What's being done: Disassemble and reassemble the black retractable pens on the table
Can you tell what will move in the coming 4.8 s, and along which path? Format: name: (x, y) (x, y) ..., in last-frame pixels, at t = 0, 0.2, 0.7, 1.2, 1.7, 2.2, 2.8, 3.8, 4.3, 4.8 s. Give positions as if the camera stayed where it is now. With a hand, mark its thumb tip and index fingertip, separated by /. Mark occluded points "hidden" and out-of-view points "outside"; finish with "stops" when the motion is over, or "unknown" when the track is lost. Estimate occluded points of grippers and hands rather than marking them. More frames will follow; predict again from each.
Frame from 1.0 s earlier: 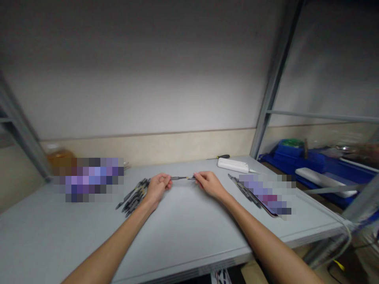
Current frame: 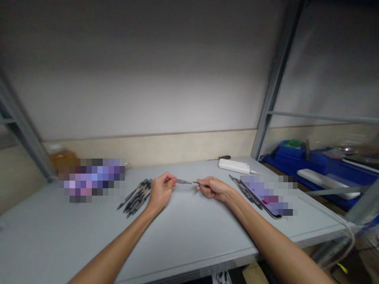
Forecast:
black retractable pen: (189, 183) (189, 177) (211, 182) (215, 188) (216, 189) (217, 192) (218, 193) (215, 191) (229, 192) hidden
left hand: (176, 178)/(176, 182) (179, 179)/(179, 181) (183, 184)/(184, 186) (184, 187)/(184, 191) stops
right hand: (196, 179)/(197, 188) (199, 171)/(198, 178) (211, 162)/(208, 168) (215, 163)/(220, 174) (212, 167)/(218, 175) (212, 166)/(217, 176) (211, 168)/(217, 177) (209, 169)/(209, 175) (222, 181)/(223, 183) (229, 179)/(229, 179)

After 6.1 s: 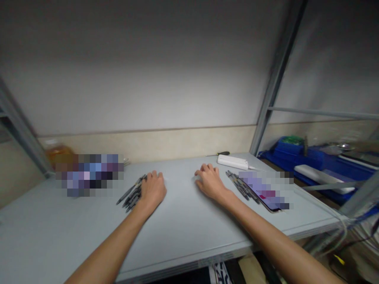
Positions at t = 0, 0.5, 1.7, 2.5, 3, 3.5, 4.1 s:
black retractable pen: hidden (173, 182) (188, 184) (186, 183) (184, 179) (182, 175) (182, 173)
left hand: (160, 182)/(160, 179) (172, 183)/(177, 180) (185, 186)/(186, 189) (182, 178)/(182, 190) (179, 174)/(176, 187) (174, 171)/(171, 184) (171, 168)/(171, 175)
right hand: (198, 179)/(195, 175) (185, 189)/(181, 181) (189, 183)/(192, 185) (191, 180)/(194, 182) (189, 181)/(192, 181) (192, 176)/(191, 173) (194, 174)/(193, 172)

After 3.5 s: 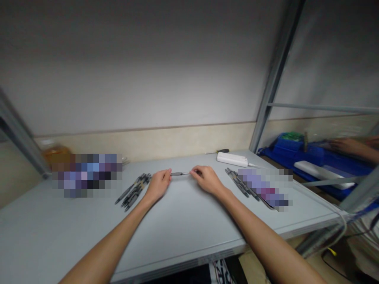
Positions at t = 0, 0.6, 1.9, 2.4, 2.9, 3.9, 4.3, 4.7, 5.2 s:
black retractable pen: (181, 174) (181, 171) (176, 164) (178, 165) (178, 166) (181, 171) (181, 171) (182, 175) (180, 170)
left hand: (173, 169)/(170, 182) (169, 167)/(170, 174) (161, 163)/(161, 175) (163, 164)/(161, 176) (164, 164)/(162, 175) (169, 166)/(165, 179) (171, 168)/(167, 181) (175, 174)/(175, 177) (172, 171)/(170, 171)
right hand: (191, 174)/(190, 171) (193, 172)/(192, 170) (201, 162)/(198, 160) (199, 164)/(196, 163) (198, 164)/(196, 163) (194, 169)/(191, 167) (193, 171)/(190, 168) (191, 172)/(188, 168) (193, 167)/(193, 173)

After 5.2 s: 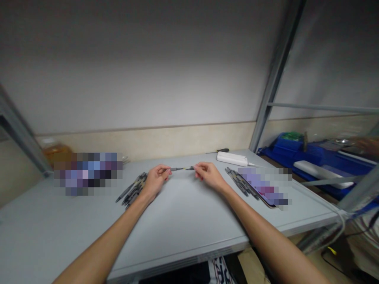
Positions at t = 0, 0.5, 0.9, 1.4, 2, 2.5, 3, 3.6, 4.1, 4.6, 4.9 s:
black retractable pen: (181, 169) (181, 170) (184, 169) (187, 172) (191, 171) (212, 171) (214, 178) (215, 179) (211, 176) (222, 174) hidden
left hand: (173, 170)/(171, 169) (174, 170)/(171, 170) (173, 170)/(172, 172) (173, 173)/(177, 173) (174, 175)/(181, 176) (184, 182)/(184, 177) (181, 182)/(182, 184) stops
right hand: (194, 166)/(193, 172) (194, 166)/(195, 175) (193, 169)/(192, 171) (196, 169)/(198, 174) (198, 168)/(200, 174) (216, 153)/(215, 160) (216, 156)/(220, 164) (213, 159)/(218, 165) (208, 161)/(205, 161) (220, 174)/(218, 171) (225, 173)/(224, 171)

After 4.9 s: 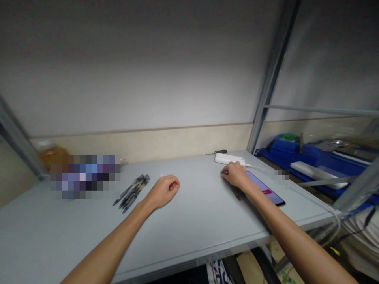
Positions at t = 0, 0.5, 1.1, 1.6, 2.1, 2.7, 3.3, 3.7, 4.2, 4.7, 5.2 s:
black retractable pen: hidden hidden hidden (178, 180) (181, 176) (187, 180) (185, 184) (185, 183) (186, 178) (183, 175) (181, 173)
left hand: (178, 185)/(179, 189) (171, 182)/(172, 181) (153, 181)/(156, 177) (180, 185)/(181, 182) (174, 178)/(175, 178) (184, 181)/(183, 184) (183, 180)/(183, 190) (181, 180)/(181, 189) (180, 178)/(180, 184) (173, 171)/(170, 183) (171, 170)/(168, 182)
right hand: (223, 175)/(223, 173) (219, 173)/(219, 173) (189, 181)/(188, 181) (184, 187)/(182, 183) (189, 176)/(190, 177) (187, 176)/(191, 180) (186, 176)/(190, 181) (187, 176)/(192, 181) (191, 177)/(195, 178) (190, 177)/(189, 173) (191, 175)/(190, 174)

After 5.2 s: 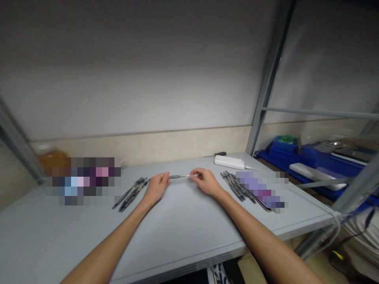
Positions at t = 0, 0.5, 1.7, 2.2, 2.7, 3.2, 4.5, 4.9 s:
left hand: (170, 172)/(168, 185) (174, 176)/(173, 174) (162, 167)/(159, 181) (163, 168)/(160, 181) (163, 168)/(160, 182) (169, 171)/(165, 184) (171, 176)/(169, 178) (171, 176)/(169, 178)
right hand: (190, 177)/(190, 176) (193, 174)/(191, 174) (200, 168)/(197, 167) (198, 170)/(196, 168) (197, 170)/(195, 168) (192, 175)/(190, 173) (193, 170)/(194, 180) (193, 171)/(194, 183)

